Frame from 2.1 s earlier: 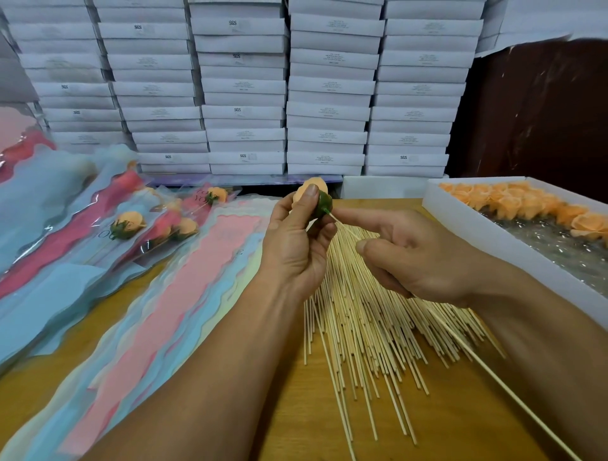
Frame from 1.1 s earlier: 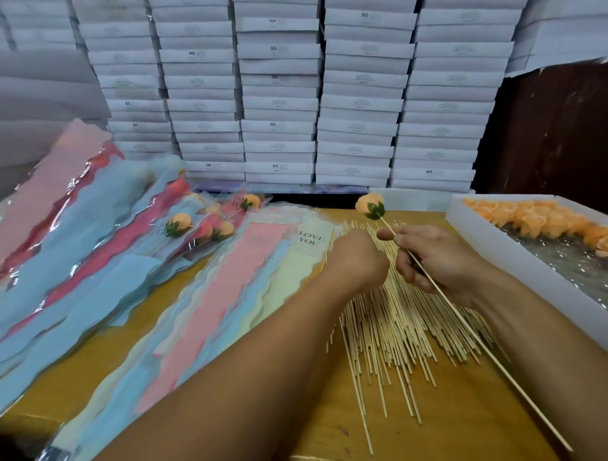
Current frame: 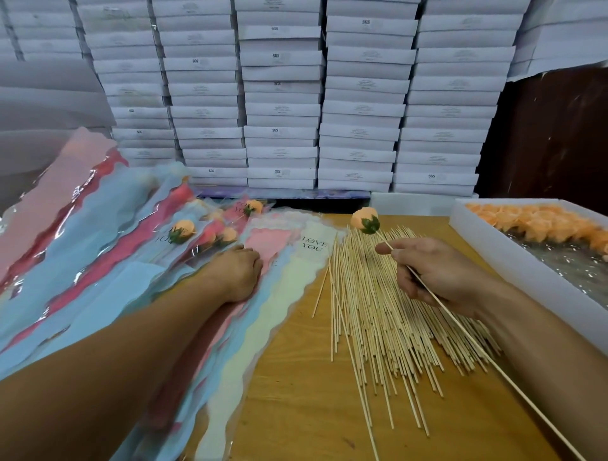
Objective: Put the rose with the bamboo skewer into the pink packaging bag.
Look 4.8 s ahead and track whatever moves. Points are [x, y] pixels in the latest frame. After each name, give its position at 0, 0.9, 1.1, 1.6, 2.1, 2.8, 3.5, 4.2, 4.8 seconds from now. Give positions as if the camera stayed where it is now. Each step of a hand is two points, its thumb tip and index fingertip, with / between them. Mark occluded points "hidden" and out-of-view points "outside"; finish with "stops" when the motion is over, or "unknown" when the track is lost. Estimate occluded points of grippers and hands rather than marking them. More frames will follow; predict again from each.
orange rose head: [366, 221] [397, 208] [409, 206] [388, 195] [396, 197] [404, 200] [408, 205] [391, 223] [388, 199]
bamboo skewer: [475, 342] [446, 340] [445, 341] [452, 332] [448, 333] [442, 337] [431, 337] [441, 343] [440, 288]
light pink packaging bag: [211, 328] [316, 370] [321, 417] [395, 347] [386, 342] [396, 347] [409, 351] [398, 349] [365, 347]
left hand: [257, 255]/[252, 270] [350, 271]/[349, 284] [384, 286]/[385, 282] [345, 225]/[336, 255] [353, 251]/[336, 223] [348, 254]/[346, 251] [348, 262]/[348, 258] [346, 255]/[348, 256] [355, 271]/[353, 267]
right hand: [395, 248]/[374, 248] [378, 232]/[382, 250] [382, 254]/[397, 252] [376, 257]/[397, 250] [377, 255]/[400, 248] [373, 267]/[404, 254] [369, 276]/[399, 257] [364, 272]/[390, 266] [399, 232]/[387, 230]

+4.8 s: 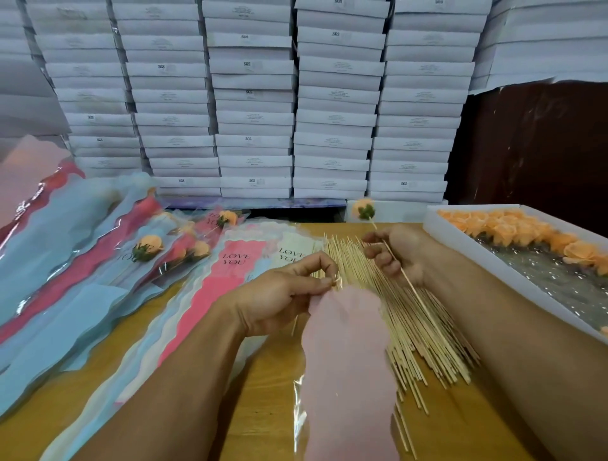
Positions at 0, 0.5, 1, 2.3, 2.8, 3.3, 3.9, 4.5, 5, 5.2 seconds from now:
orange rose head: [365, 209] [382, 185] [371, 196] [339, 223] [349, 244] [346, 252] [347, 272] [319, 260] [298, 239] [303, 235]
bamboo skewer: [418, 297] [369, 256] [361, 263] [341, 251] [349, 277] hidden hidden hidden hidden hidden
light pink packaging bag: [349, 375] [331, 392] [336, 386] [345, 373] [345, 382] [358, 370] [341, 366] [328, 360] [319, 351] [331, 354]
left hand: [335, 286]/[332, 281] [340, 308]/[344, 304] [341, 296]/[342, 290] [346, 279]/[343, 275] [348, 283]/[346, 281] [333, 261]/[335, 262] [331, 254]/[329, 255] [297, 240]/[299, 242] [269, 223]/[273, 217] [272, 218]/[274, 212]
right hand: [376, 242]/[365, 240] [370, 220]/[362, 209] [360, 233]/[350, 224] [348, 225]/[339, 230] [350, 238]/[343, 236] [349, 229]/[338, 246] [340, 229]/[341, 263] [321, 290]/[320, 297] [312, 312]/[306, 312] [315, 304]/[309, 304]

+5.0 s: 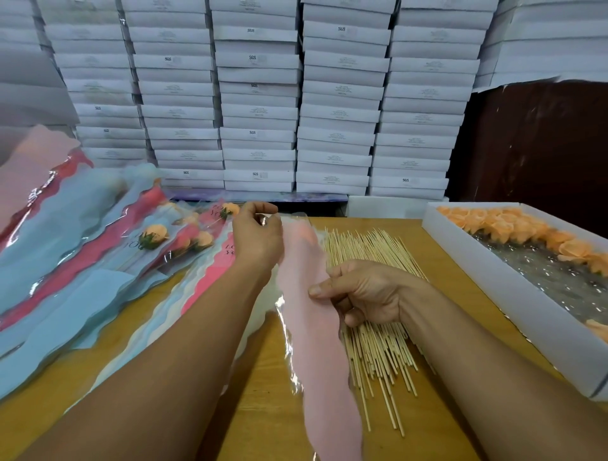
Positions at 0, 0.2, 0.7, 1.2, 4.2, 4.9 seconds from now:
orange rose head: [298, 230] [304, 227] [331, 220] [352, 213] [70, 137] [71, 144]
light pink packaging bag: [316, 337] [328, 342] [327, 339] [301, 334] [5, 203] [31, 213]
left hand: [271, 215]/[275, 208] [274, 209]/[277, 204] [302, 240]/[276, 248] [330, 302]/[316, 282] [24, 267]/[7, 265] [60, 254]/[28, 253]
right hand: [310, 299]/[305, 300] [313, 292]/[308, 293] [323, 273]/[325, 274] [329, 257]/[334, 259] [297, 275]/[295, 287] [295, 279]/[292, 292]

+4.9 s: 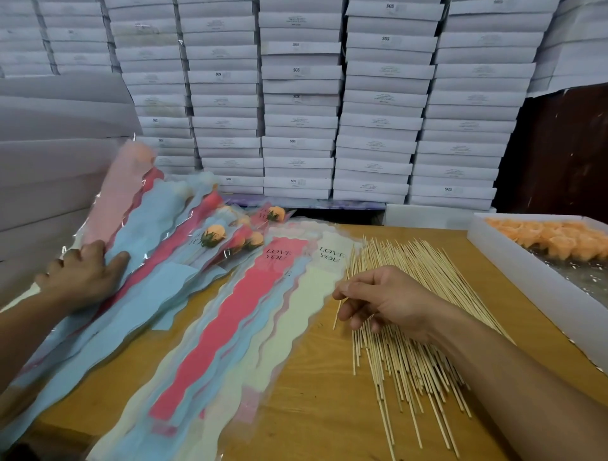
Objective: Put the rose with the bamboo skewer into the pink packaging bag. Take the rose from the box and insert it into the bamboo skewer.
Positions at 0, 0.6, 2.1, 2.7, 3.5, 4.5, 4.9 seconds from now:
orange rose head: [142, 154] [149, 150] [158, 149] stops
light pink packaging bag: [106, 214] [104, 207] [170, 170] stops
orange rose head: hidden hidden hidden outside outside [547, 274] [437, 263]
left hand: [125, 252]/[98, 249] [134, 231]/[88, 241] [375, 269]/[363, 266] [379, 269]/[368, 265] [382, 268]/[372, 265] [424, 274]/[417, 268] [442, 294]/[432, 271]
right hand: [339, 286]/[336, 299] [342, 283]/[338, 295] [428, 278]/[434, 283] [457, 252]/[455, 257] outside [528, 263]/[552, 271] [430, 254]/[445, 266]

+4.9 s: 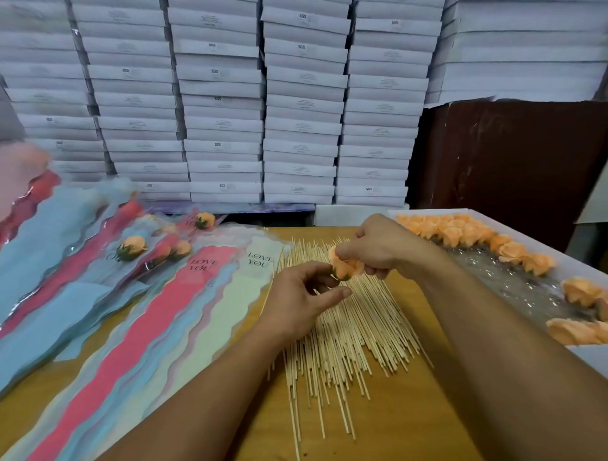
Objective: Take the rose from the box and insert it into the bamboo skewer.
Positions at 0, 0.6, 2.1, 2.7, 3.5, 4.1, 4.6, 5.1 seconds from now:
orange rose head: [346, 262] [301, 254] [289, 250] [274, 235] [268, 225] [268, 225] [271, 225] [270, 235]
bamboo skewer: hidden hidden [349, 336] [348, 337] [361, 346] [364, 344] [370, 345] [357, 350]
left hand: [348, 291]/[341, 270] [308, 257]/[304, 271] [294, 255]/[297, 268] [279, 240]/[290, 246] [272, 226]/[278, 235] [273, 226]/[280, 234] [279, 231]/[282, 236] [277, 241]/[276, 244]
right hand: [339, 254]/[351, 265] [330, 276]/[341, 287] [334, 281]/[329, 279] [320, 271]/[294, 264] [294, 267]/[272, 233] [293, 263]/[275, 233] [295, 262]/[276, 234] [291, 268]/[277, 238]

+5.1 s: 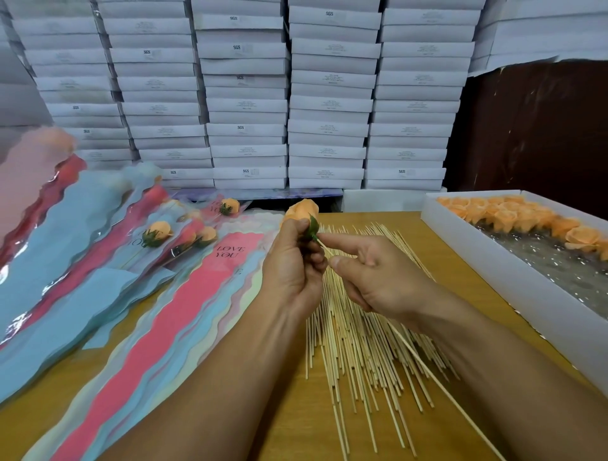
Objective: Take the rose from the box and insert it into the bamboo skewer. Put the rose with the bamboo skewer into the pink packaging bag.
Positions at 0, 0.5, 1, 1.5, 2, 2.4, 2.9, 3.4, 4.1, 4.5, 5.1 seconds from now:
orange rose head: [303, 218] [333, 209] [350, 216] [343, 223] [344, 229] [363, 216] [355, 213] [360, 205] [349, 219] [336, 219] [345, 227]
bamboo skewer: [410, 349] [416, 339] [409, 329] [409, 334] [406, 346] [416, 340] [420, 343] [415, 337] [416, 344] stops
hot pink packaging bag: [163, 328] [163, 328] [166, 342] [168, 350] [168, 373] outside [375, 388] [362, 358] [341, 363] [328, 363] [335, 361]
pale green packaging bag: hidden hidden hidden hidden hidden hidden [320, 399] [317, 388] [383, 390] [296, 371] [242, 328]
left hand: [311, 225]/[310, 227] [309, 216]/[325, 238] [263, 239]/[264, 251] [231, 263]/[223, 278] [232, 257]/[229, 267] [303, 275]/[302, 271] [338, 248]/[304, 250] [312, 241]/[294, 226] [286, 243]/[300, 241] [300, 247]/[288, 236] [303, 220]/[300, 215]
right hand: [328, 254]/[313, 220] [353, 238]/[334, 239] [366, 241]/[347, 244] [359, 247]/[342, 253] [362, 258]/[345, 265] [346, 232]/[353, 252] [335, 266]/[355, 257] [335, 267]/[358, 252] [331, 255]/[343, 260] [332, 275]/[337, 277] [344, 273]/[347, 280]

